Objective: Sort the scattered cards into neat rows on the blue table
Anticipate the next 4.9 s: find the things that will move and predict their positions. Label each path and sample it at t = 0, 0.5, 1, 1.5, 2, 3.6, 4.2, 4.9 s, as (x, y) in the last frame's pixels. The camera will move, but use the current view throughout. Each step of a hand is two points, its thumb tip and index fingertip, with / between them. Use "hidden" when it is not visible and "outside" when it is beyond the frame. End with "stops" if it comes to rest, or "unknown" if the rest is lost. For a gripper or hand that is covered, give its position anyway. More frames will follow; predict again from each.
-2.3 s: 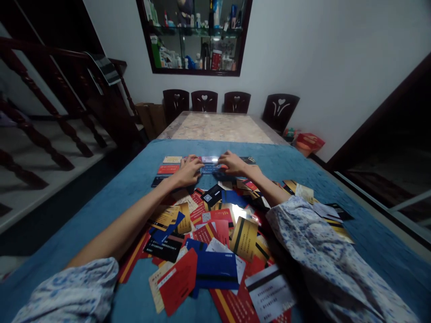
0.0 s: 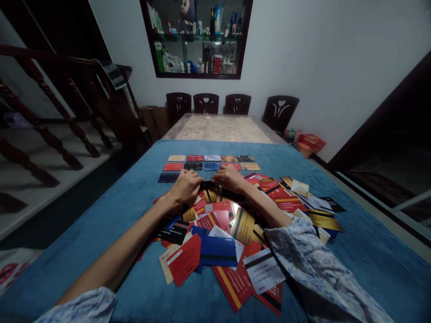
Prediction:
black card: (208, 185) (206, 181) (206, 181) (205, 180) (200, 181) (171, 177) stops
left hand: (200, 184)/(203, 186) (195, 180)/(203, 177) (195, 185)/(201, 177) (197, 188)/(200, 175) (192, 188)/(196, 177) (162, 183)/(168, 175) (161, 184)/(168, 174) (161, 194)/(168, 188)
right hand: (211, 181)/(212, 184) (211, 178)/(207, 175) (213, 186)/(206, 175) (211, 188)/(206, 173) (207, 189)/(205, 175) (178, 185)/(179, 177) (179, 184)/(178, 177) (178, 191)/(174, 186)

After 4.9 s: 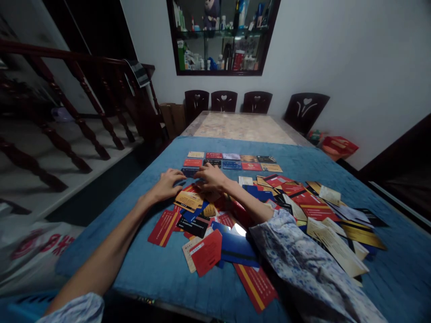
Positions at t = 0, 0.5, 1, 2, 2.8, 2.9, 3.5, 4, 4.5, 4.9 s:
gold card: (189, 201) (186, 199) (186, 199) (188, 195) (186, 185) (186, 185) (188, 183) (189, 184) (191, 183) (201, 182)
left hand: (181, 186)/(188, 181) (183, 201)/(190, 192) (183, 208)/(190, 196) (184, 196)/(185, 198) (181, 188)/(188, 185) (180, 189)/(189, 185) (180, 190)/(189, 177) (182, 191)/(186, 177) (184, 190)/(188, 180) (194, 189)/(199, 178)
right hand: (198, 185)/(193, 180) (192, 204)/(194, 197) (192, 212)/(195, 199) (194, 196)/(196, 199) (196, 190)/(191, 183) (196, 190)/(191, 183) (199, 192)/(192, 180) (199, 189)/(195, 178) (204, 189)/(199, 179) (215, 188)/(211, 178)

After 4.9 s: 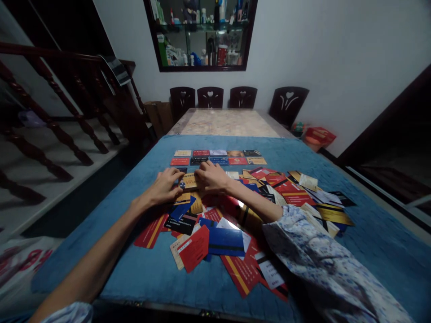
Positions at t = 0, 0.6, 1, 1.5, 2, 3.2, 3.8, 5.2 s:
gold card: (189, 181) (211, 176) (222, 172) (239, 167) (252, 161) (255, 158) (255, 158) hidden
left hand: (181, 189)/(186, 177) (202, 184)/(207, 175) (212, 179)/(216, 172) (231, 174)/(232, 169) (245, 167)/(245, 163) (247, 164)/(249, 162) (247, 163)/(249, 163) (231, 167)/(236, 165)
right hand: (202, 186)/(197, 177) (223, 183)/(219, 176) (233, 179)/(229, 173) (250, 174)/(247, 170) (263, 166)/(260, 164) (264, 162)/(260, 161) (263, 161)/(259, 161) (250, 165)/(244, 165)

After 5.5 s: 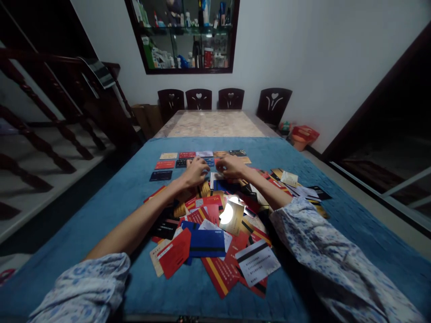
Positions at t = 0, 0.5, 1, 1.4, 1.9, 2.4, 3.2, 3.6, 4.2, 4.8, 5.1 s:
gold card: (161, 200) (161, 200) (161, 200) (161, 200) (159, 204) (161, 203) (161, 192) (164, 191) (166, 193) stops
left hand: (205, 173)/(210, 174) (185, 181)/(189, 184) (167, 188)/(169, 189) (160, 200)/(163, 196) (159, 212)/(166, 198) (161, 208)/(164, 202) (155, 193)/(161, 194) (154, 194)/(165, 187) (159, 198)/(165, 188) stops
right hand: (224, 171)/(218, 171) (202, 180)/(197, 181) (185, 188)/(182, 188) (172, 200)/(170, 194) (171, 211)/(172, 202) (169, 209)/(173, 203) (175, 189)/(173, 192) (179, 187)/(173, 184) (180, 190)/(175, 185) (181, 195)/(177, 185) (181, 195)/(178, 184)

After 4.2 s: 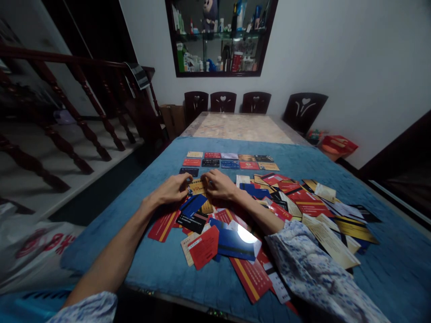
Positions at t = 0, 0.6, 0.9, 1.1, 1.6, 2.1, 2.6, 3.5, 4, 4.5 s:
gold card: (197, 187) (197, 186) (198, 186) (198, 185) (207, 182) (220, 180) (235, 176) (258, 170) (267, 165) (269, 163)
left hand: (188, 191)/(193, 182) (189, 194)/(193, 183) (190, 192)/(194, 183) (191, 191)/(195, 182) (199, 189)/(203, 179) (210, 186)/(214, 178) (227, 182)/(228, 176) (249, 175)/(248, 171) (259, 170)/(256, 168) (261, 168)/(259, 167)
right hand: (207, 187)/(202, 181) (207, 191)/(203, 182) (207, 191)/(204, 180) (208, 189)/(204, 179) (217, 187)/(215, 180) (228, 186)/(227, 179) (245, 183)/(244, 177) (264, 177)/(263, 172) (274, 171)/(272, 167) (277, 169)/(274, 166)

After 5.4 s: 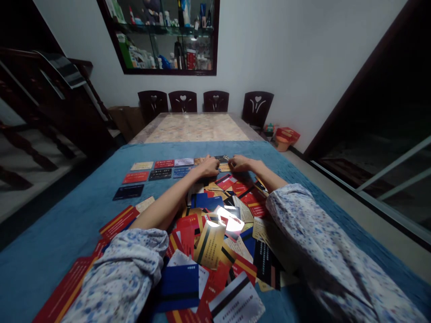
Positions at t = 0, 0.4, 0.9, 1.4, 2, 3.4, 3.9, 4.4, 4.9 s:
left hand: (216, 173)/(218, 171) (216, 173)/(218, 170) (218, 173)/(218, 169) (215, 168)/(217, 168) (189, 175)/(193, 178) (111, 224)/(119, 224) (119, 235)/(120, 230) (116, 235)/(116, 237) (105, 221)/(113, 223)
right hand: (232, 170)/(229, 169) (232, 170)/(229, 168) (233, 170)/(228, 167) (235, 168)/(232, 165) (222, 170)/(216, 172) (145, 214)/(143, 214) (139, 221)/(131, 220) (138, 221)/(131, 219) (140, 213)/(133, 209)

